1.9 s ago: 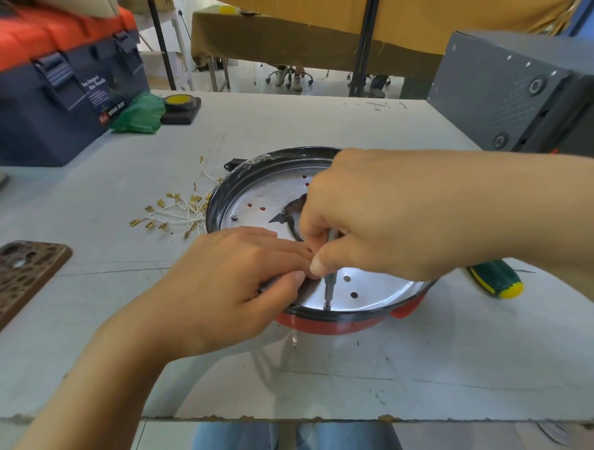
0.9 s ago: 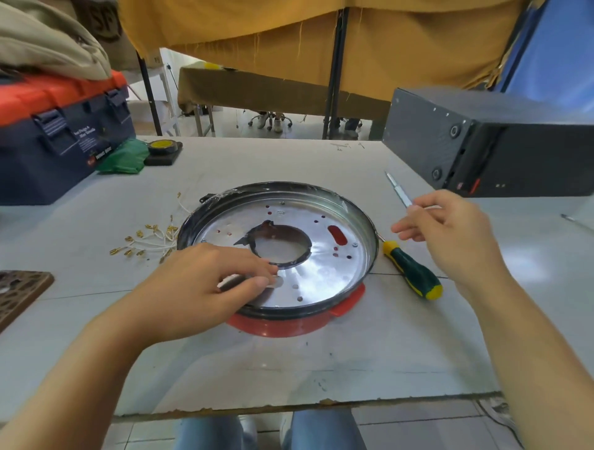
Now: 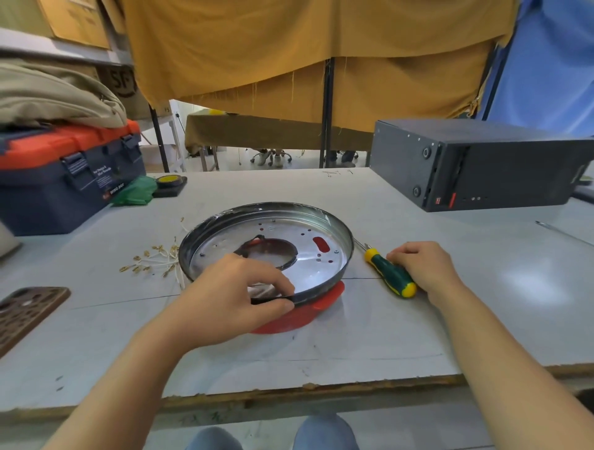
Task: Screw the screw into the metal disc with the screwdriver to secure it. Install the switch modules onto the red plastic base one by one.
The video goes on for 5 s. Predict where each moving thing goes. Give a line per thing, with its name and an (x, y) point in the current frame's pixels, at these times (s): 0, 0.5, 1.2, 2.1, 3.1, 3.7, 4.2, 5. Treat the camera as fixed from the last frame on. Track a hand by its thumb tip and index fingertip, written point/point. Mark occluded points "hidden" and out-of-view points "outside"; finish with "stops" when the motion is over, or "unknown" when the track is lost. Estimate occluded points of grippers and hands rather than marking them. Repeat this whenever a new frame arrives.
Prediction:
red plastic base with metal disc: (267, 262) (267, 211) (275, 264) (291, 286) (286, 278) (287, 277) (284, 270) (265, 261)
slim silver screwdriver: (378, 248) (361, 245) hidden hidden hidden hidden hidden hidden
gray rocker switch module: hidden hidden hidden (227, 218) (227, 218) (225, 216) (227, 193) (253, 230)
left hand: (294, 299)/(297, 295) (231, 175)/(243, 173) (197, 221)/(214, 226) (217, 238)/(227, 241) (215, 206)/(226, 208) (234, 213)/(236, 211) (230, 206)/(230, 180) (253, 244)/(252, 209)
right hand: (389, 252)/(385, 255) (375, 222)/(369, 217) (328, 204)/(313, 217) (328, 227)/(324, 227) (321, 224)/(302, 209) (323, 222)/(303, 207) (322, 211)/(312, 200) (253, 225)/(250, 217)

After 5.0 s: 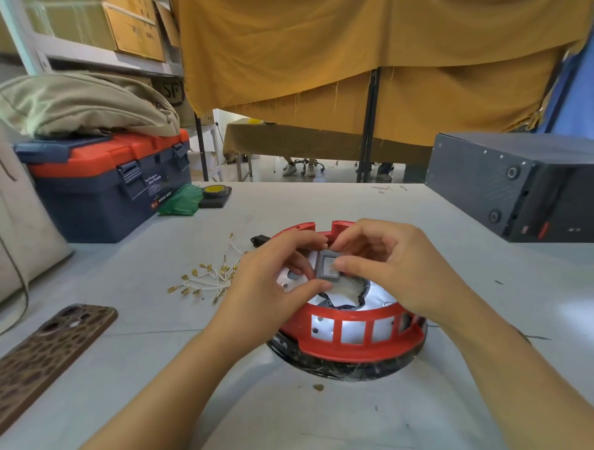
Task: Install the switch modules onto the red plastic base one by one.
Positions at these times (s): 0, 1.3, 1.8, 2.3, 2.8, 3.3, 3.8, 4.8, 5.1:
red plastic base with metal disc: (343, 306) (343, 290) stops
gray rocker switch module: (328, 264) (328, 317) (329, 330) (332, 337) (335, 334) (333, 328) (333, 325) stops
left hand: (328, 282)/(329, 240) (312, 303)/(328, 291) (340, 357)/(337, 305) (341, 349)/(333, 320) (342, 346)/(336, 317) (341, 340)/(332, 312) (343, 343)/(333, 276) (330, 315)/(330, 298) (333, 316)/(329, 301)
right hand: (330, 260)/(329, 251) (327, 320)/(325, 295) (325, 337)/(333, 319) (345, 304)/(334, 297) (352, 304)/(328, 298) (353, 307)/(329, 297) (334, 331)/(333, 308) (331, 332)/(350, 313) (330, 326)/(350, 313)

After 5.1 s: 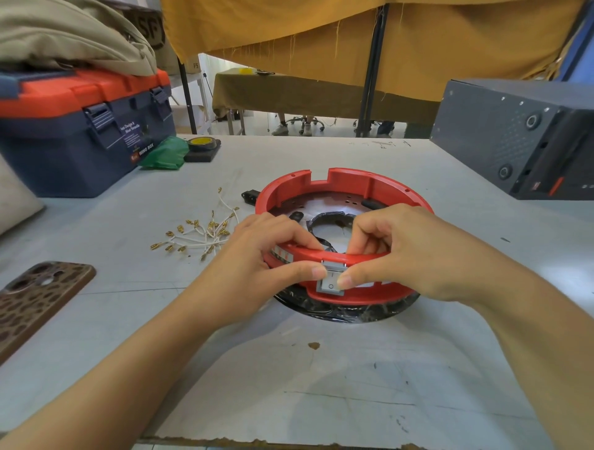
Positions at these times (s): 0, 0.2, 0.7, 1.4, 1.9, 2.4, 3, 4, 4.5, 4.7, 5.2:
red plastic base with metal disc: (342, 244) (342, 244) (342, 244) (342, 244) (343, 245) (344, 244) (344, 245) (350, 269) (351, 270) stops
gray rocker switch module: (331, 279) (331, 280) (330, 279) (331, 278) (332, 275) (332, 275) (332, 275) (332, 310) (329, 326) stops
gray rocker switch module: hidden hidden hidden hidden hidden hidden hidden hidden (298, 188) (298, 190) (285, 163)
left hand: (331, 271)/(327, 256) (329, 269)/(328, 258) (337, 263)/(325, 256) (333, 260)/(324, 256) (320, 286)/(325, 248) (329, 287)/(325, 254) (319, 279)/(323, 256) (286, 196)/(296, 199) (294, 190)/(301, 176) (303, 195)/(307, 189) (292, 176)/(291, 150)
right hand: (328, 283)/(350, 268) (328, 283)/(350, 269) (329, 274)/(346, 269) (329, 263)/(346, 267) (327, 292)/(353, 272) (328, 288)/(351, 275) (331, 285)/(350, 274) (366, 198)/(358, 183) (368, 201)/(361, 180) (369, 201)/(362, 179) (377, 199)/(365, 178)

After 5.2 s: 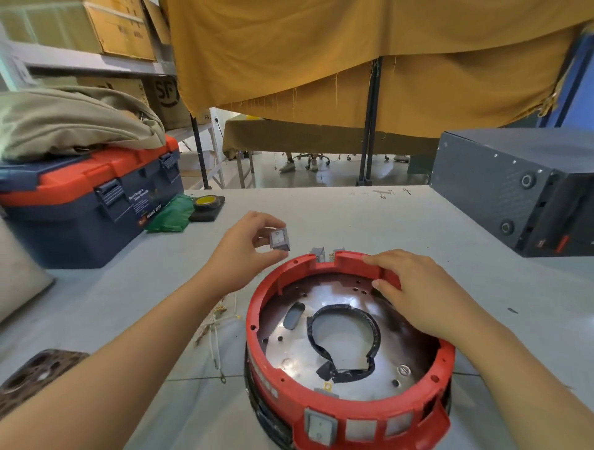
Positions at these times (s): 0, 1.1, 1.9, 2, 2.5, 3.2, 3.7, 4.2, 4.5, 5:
red plastic base with metal disc: (348, 351) (337, 374) stops
gray rocker switch module: (320, 427) outside outside outside outside outside outside outside outside hidden
gray rocker switch module: (278, 238) (332, 377) (346, 422) (345, 423) outside (344, 435) (347, 445) (347, 444) (345, 447) (345, 435)
left hand: (285, 251)/(285, 225) (337, 399)/(339, 348) outside/(346, 389) outside/(346, 393) outside/(343, 413) (315, 430)/(334, 408) outside/(352, 408) outside/(323, 369) (303, 402)/(311, 368) (341, 442)/(348, 414)
right hand: (371, 275)/(358, 251) (326, 370)/(323, 358) (347, 396)/(350, 400) (344, 399)/(347, 403) (348, 419)/(339, 427) (349, 441)/(332, 410) outside/(344, 423) outside/(344, 426) outside/(342, 427) (344, 438)/(346, 417)

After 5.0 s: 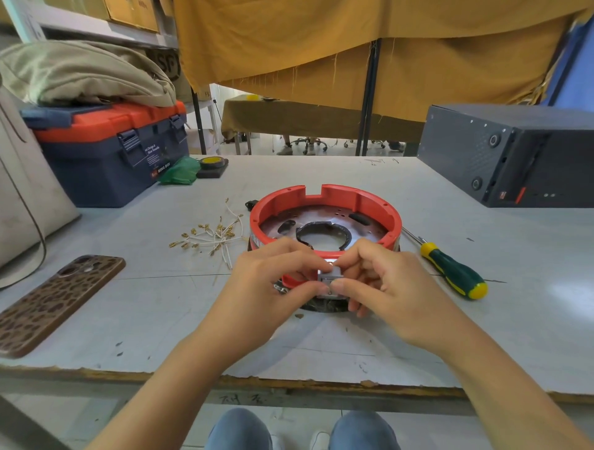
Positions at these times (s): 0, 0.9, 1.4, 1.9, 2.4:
left hand: (326, 282)/(332, 264) (329, 281)/(321, 258) (333, 282)/(326, 262) (339, 282)/(331, 247) (327, 261)/(324, 248)
right hand: (328, 281)/(331, 272) (329, 268)/(329, 239) (335, 260)/(321, 238) (335, 258)/(324, 244) (335, 260)/(326, 244)

